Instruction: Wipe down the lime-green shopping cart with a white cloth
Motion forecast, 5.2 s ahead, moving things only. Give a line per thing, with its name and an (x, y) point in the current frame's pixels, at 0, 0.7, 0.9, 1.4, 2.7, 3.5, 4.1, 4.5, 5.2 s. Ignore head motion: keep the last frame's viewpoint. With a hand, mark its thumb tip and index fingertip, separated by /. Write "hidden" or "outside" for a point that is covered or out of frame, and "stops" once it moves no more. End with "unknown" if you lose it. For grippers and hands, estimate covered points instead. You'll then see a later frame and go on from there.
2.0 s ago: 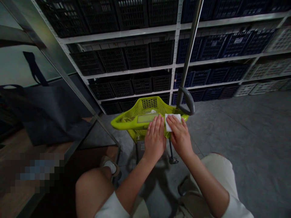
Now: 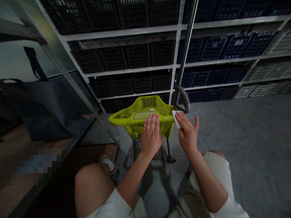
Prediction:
white cloth: (177, 118) (174, 118) (166, 120) (167, 120) (168, 120) (179, 118) (173, 119) (179, 118) (168, 119)
right hand: (180, 127)/(173, 114) (175, 128)/(168, 115) (168, 129)/(160, 118) (168, 129)/(162, 117) (172, 129)/(164, 118) (181, 127)/(174, 115) (176, 128)/(169, 116) (179, 128)/(173, 115) (172, 129)/(164, 118)

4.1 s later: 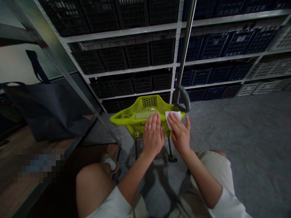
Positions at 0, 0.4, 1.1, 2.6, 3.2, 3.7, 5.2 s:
white cloth: (172, 118) (178, 118) (168, 119) (168, 119) (171, 119) stops

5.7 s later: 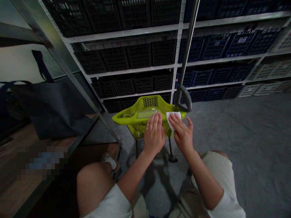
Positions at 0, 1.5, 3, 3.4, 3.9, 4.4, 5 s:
white cloth: (173, 119) (171, 119) (179, 117) (179, 118) (184, 118) (195, 116) (173, 119)
left hand: (163, 128)/(161, 114) (164, 127)/(162, 114) (165, 127)/(164, 113) (165, 127)/(164, 113) (165, 127)/(164, 113) (165, 128)/(164, 114) (146, 125)/(148, 118)
right hand: (176, 127)/(169, 117) (176, 129)/(168, 118) (181, 126)/(174, 115) (181, 127)/(174, 116) (185, 126)/(181, 115) (193, 116)/(192, 110) (177, 121)/(170, 120)

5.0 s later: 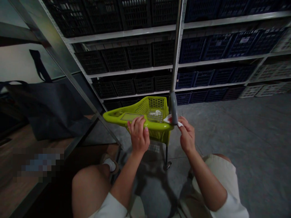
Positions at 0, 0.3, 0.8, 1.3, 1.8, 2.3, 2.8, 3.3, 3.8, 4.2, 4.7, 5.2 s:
lime-green shopping cart: (145, 119) (144, 118) (150, 122) (156, 125) (158, 126) (156, 125) (151, 125) (149, 125) (148, 125) (149, 125) (150, 124) (152, 125)
white cloth: (173, 121) (150, 131) (160, 123) (163, 129) (164, 131) (133, 105) (121, 104) (116, 99) (121, 104) (120, 102) (123, 111) (125, 116)
left hand: (145, 128)/(147, 119) (125, 123)/(127, 119) (112, 115)/(116, 113) (128, 136)/(120, 121) (137, 135)/(125, 116) (135, 129)/(126, 116) (132, 129)/(123, 117) stops
right hand: (177, 123)/(170, 123) (151, 139)/(139, 131) (162, 126)/(154, 122) (165, 130)/(158, 127) (165, 131)/(159, 129) (141, 112)/(127, 105) (133, 112)/(115, 113) (130, 111)/(111, 110) (131, 115)/(116, 115) (131, 114)/(115, 113) (132, 119)/(117, 118) (133, 121)/(120, 121)

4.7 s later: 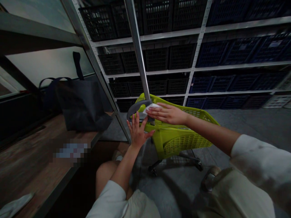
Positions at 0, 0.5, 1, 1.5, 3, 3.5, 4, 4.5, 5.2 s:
white cloth: (151, 110) (152, 115) (153, 120) (151, 114) (166, 134) (175, 134) (186, 135) (168, 135) (170, 135)
left hand: (155, 130)/(147, 117) (155, 130)/(146, 117) (156, 130)/(147, 117) (156, 131)/(147, 117) (163, 138)/(163, 125) (160, 135)/(161, 127) (155, 136)/(158, 126) (154, 136)/(156, 125) (151, 139)/(156, 126)
right hand: (159, 119)/(147, 117) (159, 121)/(148, 120) (160, 125)/(150, 122) (159, 121)/(149, 118) (170, 138)/(162, 127) (178, 139)/(173, 129) (187, 143)/(181, 130) (175, 142)/(167, 130) (177, 145)/(168, 131)

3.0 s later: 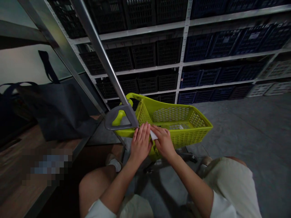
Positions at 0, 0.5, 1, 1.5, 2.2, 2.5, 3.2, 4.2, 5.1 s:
lime-green shopping cart: (164, 123) (162, 124) (160, 125) (159, 125) (158, 124) stops
white cloth: (154, 134) (164, 133) (174, 133) (156, 135) (158, 135) (160, 133) (168, 132) (146, 135) (164, 134)
left hand: (151, 139)/(150, 125) (147, 136)/(148, 128) (143, 138)/(145, 127) (141, 138)/(143, 126) (138, 142)/(142, 127) (138, 142)/(142, 128) (143, 144)/(144, 128) (142, 143)/(142, 127) (145, 143)/(143, 126)
right hand: (157, 138)/(149, 127) (166, 138)/(161, 128) (176, 141)/(170, 128) (164, 141)/(154, 130) (166, 143)/(156, 131) (165, 141)/(157, 129) (171, 138)/(163, 129) (153, 139)/(143, 128) (171, 141)/(162, 130)

